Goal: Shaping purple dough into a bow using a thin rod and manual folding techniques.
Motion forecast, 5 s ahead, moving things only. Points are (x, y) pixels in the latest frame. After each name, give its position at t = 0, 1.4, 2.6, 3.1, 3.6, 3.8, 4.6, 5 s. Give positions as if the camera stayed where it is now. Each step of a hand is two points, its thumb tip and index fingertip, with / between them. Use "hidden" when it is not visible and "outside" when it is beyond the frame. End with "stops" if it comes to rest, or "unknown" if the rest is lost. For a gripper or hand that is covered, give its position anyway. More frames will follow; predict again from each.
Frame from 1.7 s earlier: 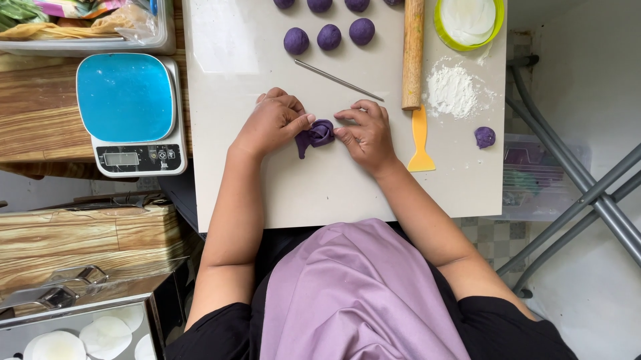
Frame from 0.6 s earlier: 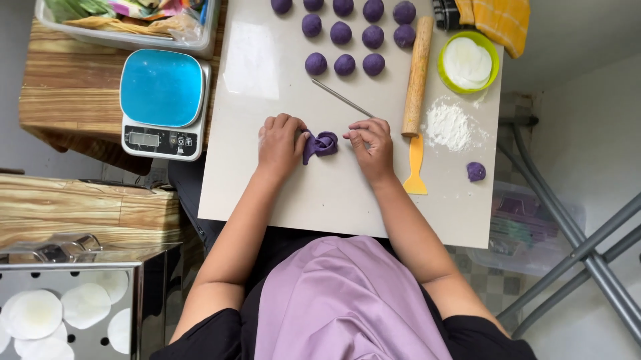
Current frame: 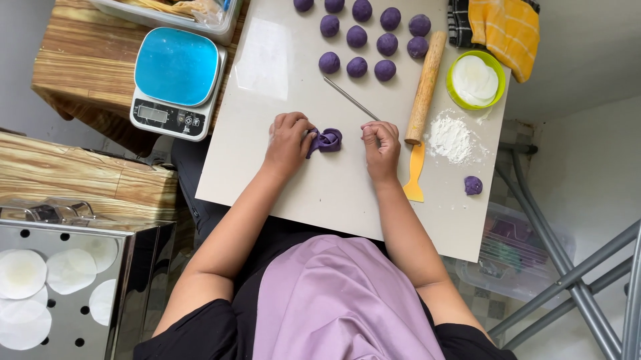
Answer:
left hand: (313, 135)/(311, 130) (317, 140)/(317, 110) (318, 137)/(318, 135) (320, 139)/(315, 122) (319, 138)/(315, 140) (320, 139)/(315, 138) (323, 138)/(315, 130) (317, 138)/(315, 141)
right hand: (368, 126)/(363, 142) (361, 129)/(366, 119) (317, 133)/(321, 124) (319, 130)/(326, 132) (313, 135)/(317, 130) (315, 131)/(321, 131) (319, 126)/(325, 131) (319, 125)/(325, 130)

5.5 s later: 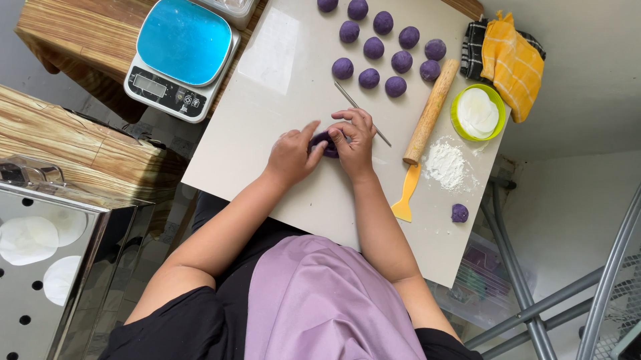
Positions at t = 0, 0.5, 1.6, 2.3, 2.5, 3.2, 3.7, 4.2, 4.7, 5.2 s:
left hand: (323, 144)/(316, 125) (320, 141)/(317, 141) (324, 143)/(313, 117) (324, 145)/(315, 146) (320, 143)/(314, 145) (319, 139)/(317, 118) (320, 143)/(313, 145) (323, 144)/(311, 140) (322, 148)/(313, 150) (327, 148)/(318, 125)

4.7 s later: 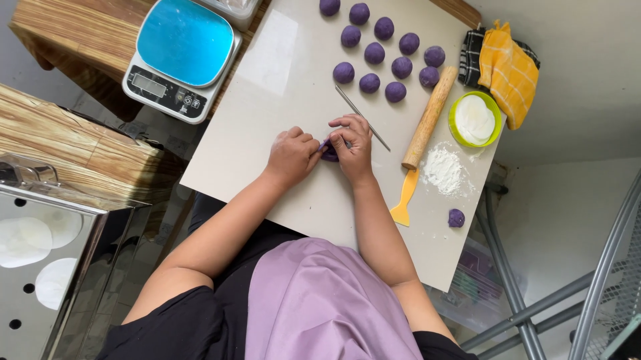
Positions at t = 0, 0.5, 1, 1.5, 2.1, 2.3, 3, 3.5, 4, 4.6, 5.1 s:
left hand: (322, 152)/(313, 153) (328, 153)/(318, 130) (324, 150)/(324, 128) (322, 143)/(322, 136) (325, 144)/(317, 129) (321, 140)/(319, 135) (316, 145)/(317, 131) (317, 156)/(319, 136) (318, 155)/(316, 124) (315, 164)/(309, 129) (321, 165)/(313, 130)
right hand: (329, 133)/(328, 141) (331, 133)/(330, 141) (329, 132)/(329, 140) (329, 132)/(326, 137) (329, 133)/(323, 139) (329, 133)/(323, 137) (331, 130)/(332, 138) (323, 136)/(327, 137) (326, 132)/(324, 137) (325, 130)/(326, 134) (334, 127)/(330, 125)

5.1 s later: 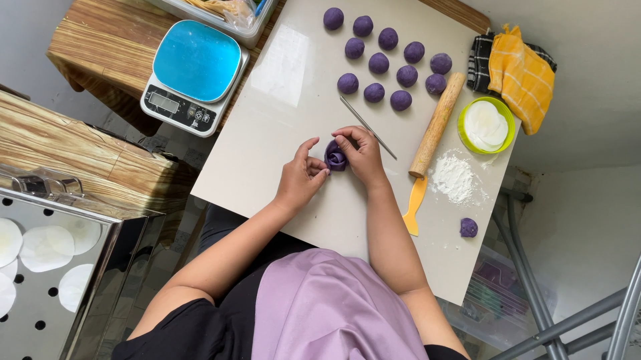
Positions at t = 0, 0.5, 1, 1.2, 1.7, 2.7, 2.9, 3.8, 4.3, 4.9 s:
left hand: (324, 174)/(316, 139) (327, 169)/(322, 137) (329, 169)/(334, 136) (329, 169)/(335, 137) (329, 170)/(333, 136) (329, 170)/(328, 131) (329, 170)/(328, 131) (330, 174)/(328, 133) (339, 175)/(339, 120) (337, 171)/(342, 120)
right hand: (336, 136)/(333, 135) (336, 137)/(333, 134) (336, 137)/(334, 132) (343, 135)/(338, 128) (342, 137)/(336, 135) (348, 130)/(340, 129) (347, 130)/(339, 130) (352, 129)/(345, 130) (357, 124)/(351, 125) (380, 121)/(378, 116)

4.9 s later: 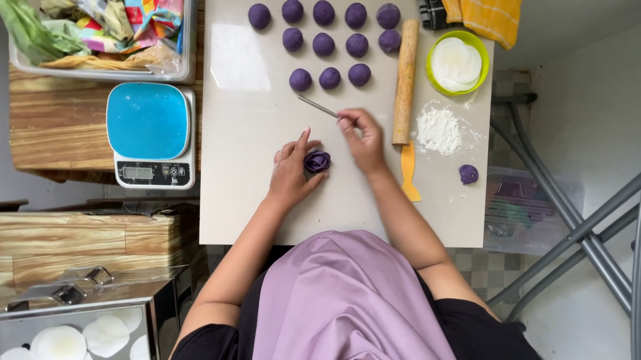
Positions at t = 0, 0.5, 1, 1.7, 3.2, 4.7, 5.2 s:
round white paper liner: hidden hidden (453, 63) (303, 115) (242, 129) stops
yellow plastic scraper: (409, 175) (409, 175) (409, 175) (409, 175) (409, 176) (388, 152) (378, 150)
left hand: (322, 175)/(307, 128) (325, 174)/(308, 130) (323, 174)/(306, 131) (323, 176)/(309, 138) (311, 192)/(300, 152) (312, 180)/(311, 155) (311, 179)/(310, 154)
right hand: (342, 119)/(338, 114) (450, 63)/(470, 39) (464, 56)/(473, 30) (305, 116)/(312, 87) (402, 193)/(417, 180) (377, 160)/(377, 153) (375, 148)/(372, 144)

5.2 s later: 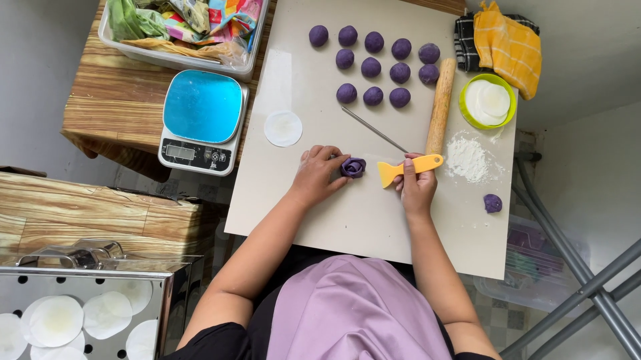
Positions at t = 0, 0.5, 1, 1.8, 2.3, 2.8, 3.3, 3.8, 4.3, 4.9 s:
purple dough rose: (353, 167) (353, 168) (351, 169) (344, 170) (339, 166) (276, 131) (281, 127) (284, 123) (290, 115) (290, 115)
yellow plastic scraper: (409, 167) (394, 163) (387, 164) (376, 162) (378, 166) (376, 164) (376, 165) (375, 164) (399, 186) (418, 191)
left hand: (346, 182)/(348, 158) (346, 181)/(349, 159) (346, 182)/(348, 160) (347, 185)/(343, 158) (342, 175)/(339, 155) (286, 138)/(273, 123) (288, 134)/(276, 122) (296, 135)/(266, 109) (322, 136)/(306, 108) (330, 170)/(322, 147)
right hand: (411, 160)/(407, 157) (391, 158)/(388, 156) (382, 159)/(380, 158) (367, 157)/(364, 157) (376, 159)/(371, 158) (376, 157)/(371, 156) (374, 158)/(368, 157) (372, 158)/(368, 157) (412, 194)/(408, 179) (415, 204)/(419, 197)

